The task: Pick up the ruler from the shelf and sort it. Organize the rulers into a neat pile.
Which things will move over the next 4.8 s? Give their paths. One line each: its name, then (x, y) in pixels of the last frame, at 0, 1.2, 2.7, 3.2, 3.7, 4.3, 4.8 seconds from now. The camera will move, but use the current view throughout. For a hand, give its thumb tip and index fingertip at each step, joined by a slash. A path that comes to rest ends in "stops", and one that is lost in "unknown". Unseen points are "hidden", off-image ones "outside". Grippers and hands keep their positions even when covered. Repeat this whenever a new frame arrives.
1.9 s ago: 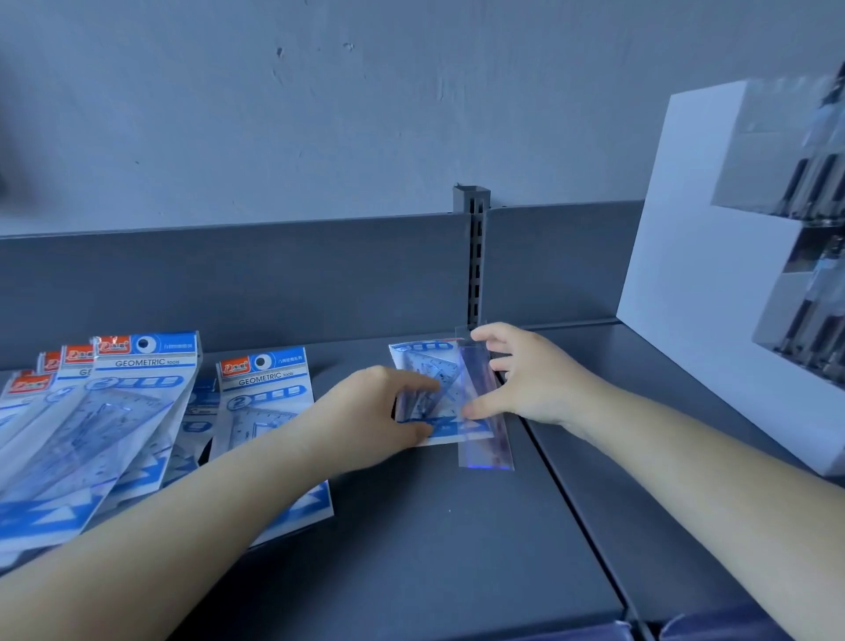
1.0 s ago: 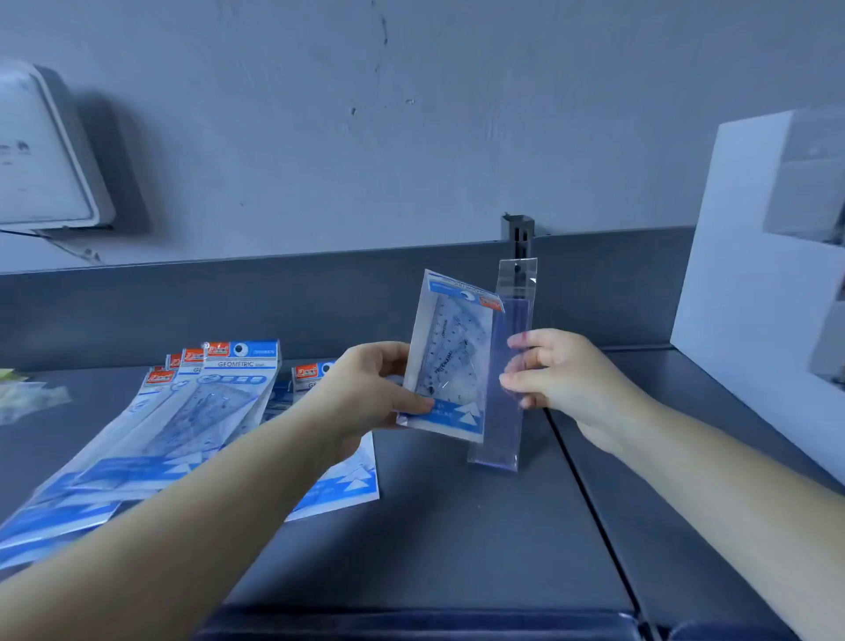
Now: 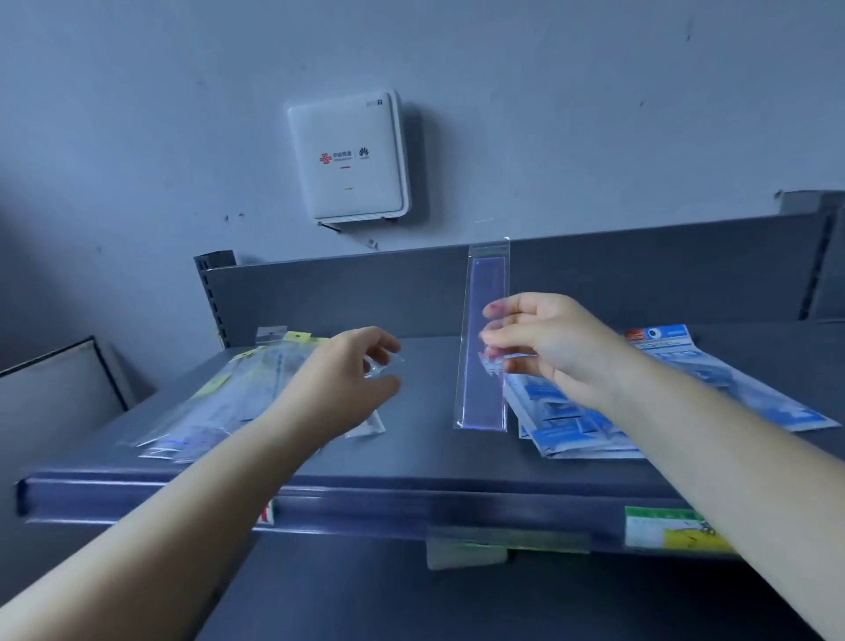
purple ruler in clear sleeve: (485, 337) (291, 400) (275, 381) (262, 374) (231, 361) hidden hidden
bundle of packaged rulers: (238, 397) (238, 397) (282, 388) (276, 379) (260, 351) (225, 330) (256, 359)
left hand: (398, 367)/(405, 343) (189, 389)/(187, 374) (243, 374)/(246, 340) (247, 367)/(230, 310) (229, 350)/(202, 279) (201, 347)/(134, 280) (234, 372)/(185, 302)
right hand: (484, 337)/(480, 319) (290, 366)/(326, 339) (250, 370)/(300, 337) (244, 359)/(289, 322) (192, 337)/(272, 299) (192, 349)/(226, 290) (247, 364)/(253, 342)

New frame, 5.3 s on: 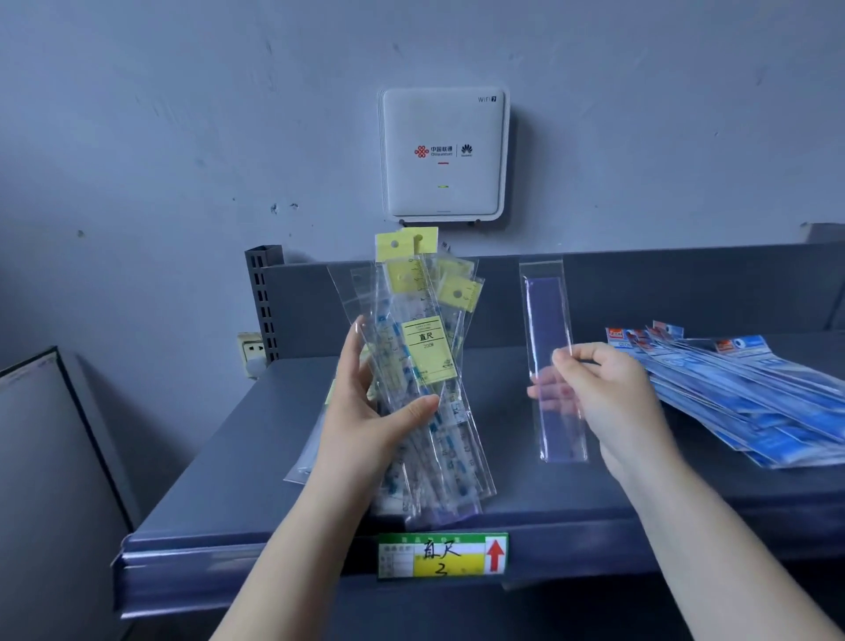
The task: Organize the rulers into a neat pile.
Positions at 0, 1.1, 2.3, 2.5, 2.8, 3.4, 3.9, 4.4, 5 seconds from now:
purple ruler in clear sleeve: (552, 359) (591, 422) stops
bundle of packaged rulers: (416, 377) (417, 385) (306, 377) (307, 385) (324, 373) (353, 376) (364, 388) (379, 385) (393, 381)
clear ruler in sleeve: hidden (496, 348) (591, 413) (591, 413) (591, 413) (591, 413) (591, 413) hidden hidden
yellow-label ruler packet: hidden hidden hidden hidden (308, 364) (470, 426) (472, 428) stops
clear ruler in sleeve: hidden hidden hidden hidden hidden hidden hidden (515, 347) (574, 412)
left hand: (442, 410)/(375, 312) (438, 413)/(379, 318) (323, 399)/(263, 316) (311, 403)/(261, 324) (343, 395)/(278, 310) (370, 391)/(305, 307) (376, 393)/(320, 315) (390, 393)/(335, 312) (418, 391)/(355, 313)
right hand: (556, 352)/(551, 360) (489, 371)/(491, 399) (384, 466)/(393, 392) (357, 459)/(364, 401) (372, 359)/(365, 366) (464, 427)/(486, 381) (380, 418)/(396, 388) (526, 373)/(528, 358) (381, 431)/(420, 390)

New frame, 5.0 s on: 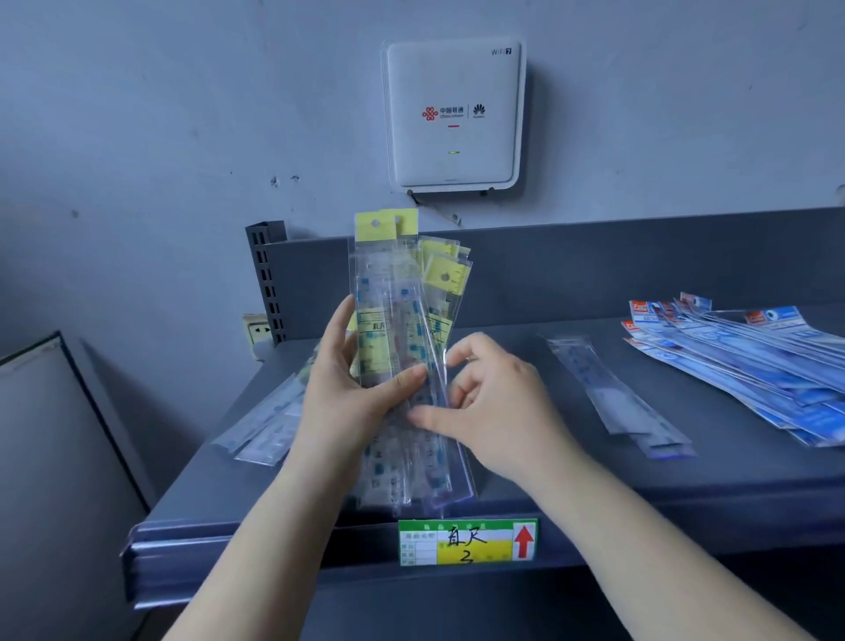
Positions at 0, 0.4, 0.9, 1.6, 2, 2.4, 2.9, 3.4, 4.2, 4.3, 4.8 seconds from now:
clear ruler in sleeve: hidden (472, 349) (593, 378) hidden hidden hidden hidden hidden hidden hidden hidden
purple ruler in clear sleeve: hidden hidden hidden (578, 338) (614, 392) (614, 392) (614, 392) hidden hidden hidden hidden
blue-patterned ruler in sleeve: hidden hidden hidden hidden hidden hidden (583, 315) (621, 388) hidden hidden hidden
left hand: (435, 370)/(364, 286) (411, 383)/(341, 295) (412, 384)/(346, 296) (428, 385)/(356, 298) (430, 382)/(355, 297) (440, 385)/(365, 299) (422, 389)/(352, 299) (430, 381)/(355, 296) (422, 394)/(362, 299) (427, 395)/(362, 299) (415, 380)/(362, 300)
right hand: (396, 413)/(436, 368) (464, 377)/(477, 358) (560, 369)/(577, 350) (587, 361)/(598, 342) (444, 415)/(474, 365) (415, 401)/(429, 394) (595, 329)/(595, 335) (443, 401)/(470, 374) (602, 401)/(614, 370) (597, 394)/(613, 367) (400, 403)/(432, 390)

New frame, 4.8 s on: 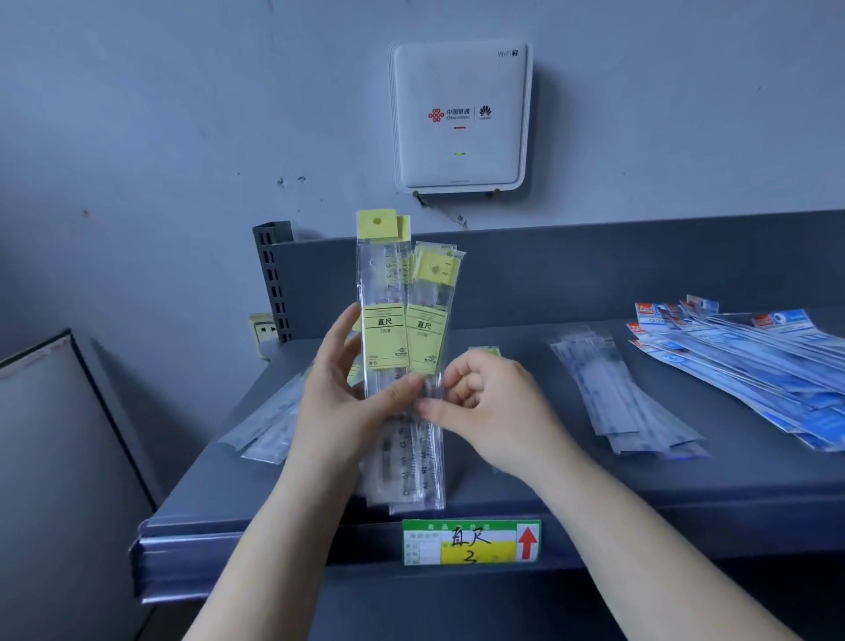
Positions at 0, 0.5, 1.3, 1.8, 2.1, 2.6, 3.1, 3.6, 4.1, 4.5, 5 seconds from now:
yellow-label ruler packet: hidden hidden (412, 339) (498, 413) (501, 418) (501, 418) (501, 418) (501, 418) (501, 418) hidden hidden
purple ruler in clear sleeve: hidden hidden hidden hidden hidden (506, 322) (608, 379) stops
yellow-label ruler packet: hidden hidden hidden hidden hidden hidden hidden (420, 345) (584, 321) (499, 411) hidden
left hand: (420, 380)/(368, 301) (417, 385)/(357, 303) (432, 372)/(366, 289) (419, 375)/(356, 294) (421, 376)/(360, 294) (411, 385)/(359, 296) (420, 389)/(374, 303) (411, 392)/(371, 313) (421, 391)/(388, 322) (423, 392)/(387, 323) (412, 392)/(379, 321)
right hand: (406, 404)/(437, 391) (444, 376)/(444, 372) (417, 407)/(435, 387) (500, 420)/(516, 399) (378, 428)/(424, 375) (498, 368)/(514, 352) (456, 403)/(484, 365) (414, 387)/(430, 353) (581, 366)/(598, 346) (477, 397)/(507, 379) (445, 372)/(463, 358)

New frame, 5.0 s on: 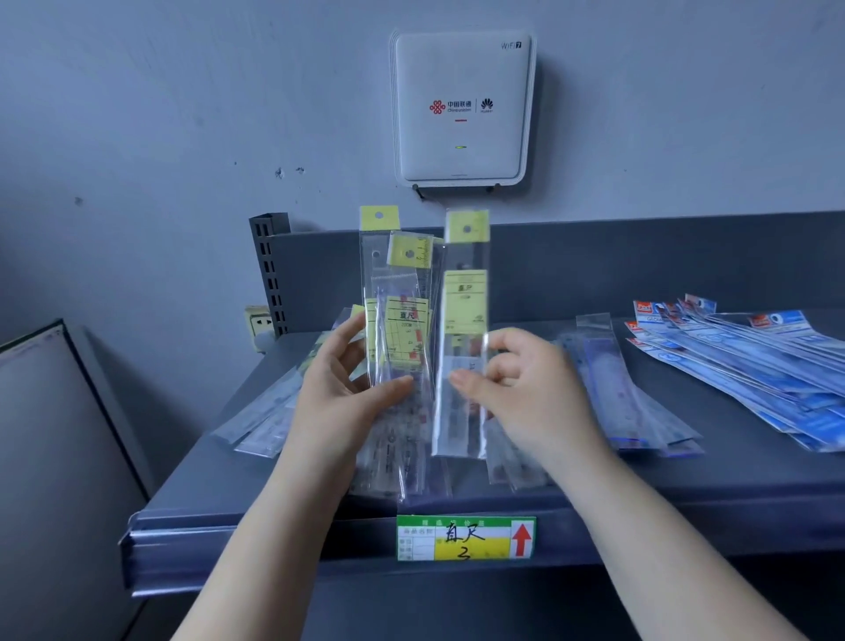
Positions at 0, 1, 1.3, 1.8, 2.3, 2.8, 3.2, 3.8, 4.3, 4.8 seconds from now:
bundle of packaged rulers: (399, 357) (396, 351) (403, 352) (395, 348) (400, 350) (393, 346) (377, 346) (407, 350) (404, 356) (402, 356)
yellow-label ruler packet: (463, 333) (513, 408) (513, 408) hidden hidden hidden hidden hidden hidden hidden
purple ruler in clear sleeve: hidden (596, 329) (608, 370) (608, 370) (608, 370) (608, 370) hidden hidden hidden hidden
yellow-label ruler packet: hidden hidden hidden (454, 321) (515, 422) hidden hidden hidden hidden hidden
yellow-label ruler packet: hidden hidden hidden hidden hidden (448, 327) (517, 383) (517, 399) (517, 412) (517, 412)
purple ruler in clear sleeve: hidden hidden hidden hidden hidden hidden hidden (513, 338) (602, 376) hidden
left hand: (409, 387)/(377, 314) (412, 384)/(376, 309) (418, 387)/(384, 313) (404, 373)/(377, 310) (407, 375)/(376, 313) (413, 371)/(379, 310) (391, 364)/(355, 313) (423, 383)/(400, 315) (427, 385)/(388, 323) (416, 368)/(408, 346)
right hand: (443, 367)/(462, 353) (578, 365)/(593, 347) (545, 369)/(567, 348) (435, 371)/(450, 349) (450, 395)/(475, 365) (430, 376)/(426, 347) (511, 399)/(523, 388) (516, 333)/(509, 333) (549, 356)/(568, 347) (477, 352)/(482, 348)

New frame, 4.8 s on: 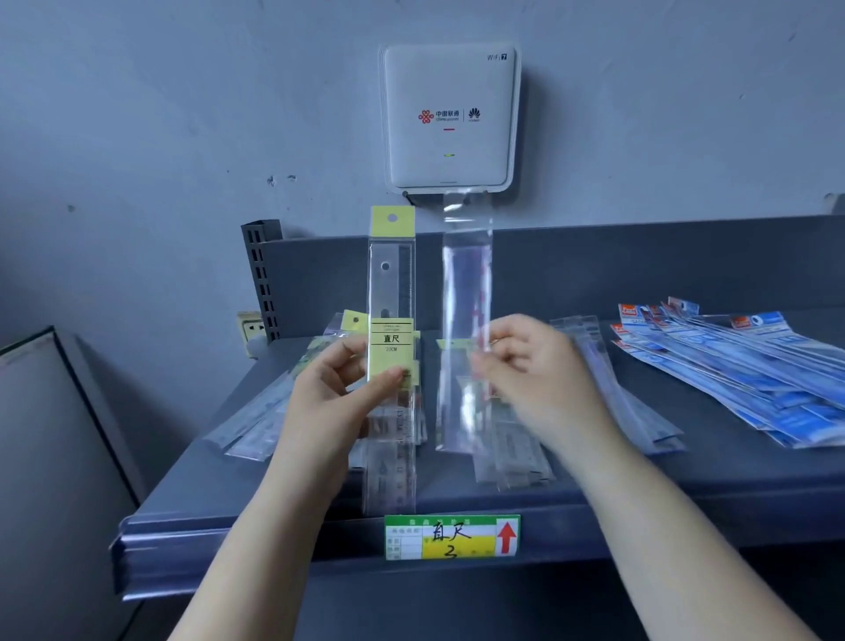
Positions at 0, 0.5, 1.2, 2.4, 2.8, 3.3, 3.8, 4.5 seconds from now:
purple ruler in clear sleeve: (465, 324) (584, 368) stops
yellow-label ruler packet: hidden hidden (493, 379) (495, 428) stops
bundle of patterned ruler packets: hidden (314, 394) (314, 394) (334, 388) (340, 384) (335, 379) (333, 349) (383, 346)
left hand: (404, 371)/(396, 350) (399, 370)/(395, 346) (384, 339)/(385, 320) (299, 403)/(305, 357) (329, 396)/(311, 343) (350, 367)/(350, 355) (351, 344)/(334, 307) (411, 364)/(361, 294)
right hand: (464, 355)/(468, 351) (568, 361)/(573, 348) (495, 396)/(503, 371) (377, 373)/(390, 347) (376, 381)/(362, 364) (364, 384)/(361, 369) (343, 349)/(363, 329) (407, 352)/(421, 331)

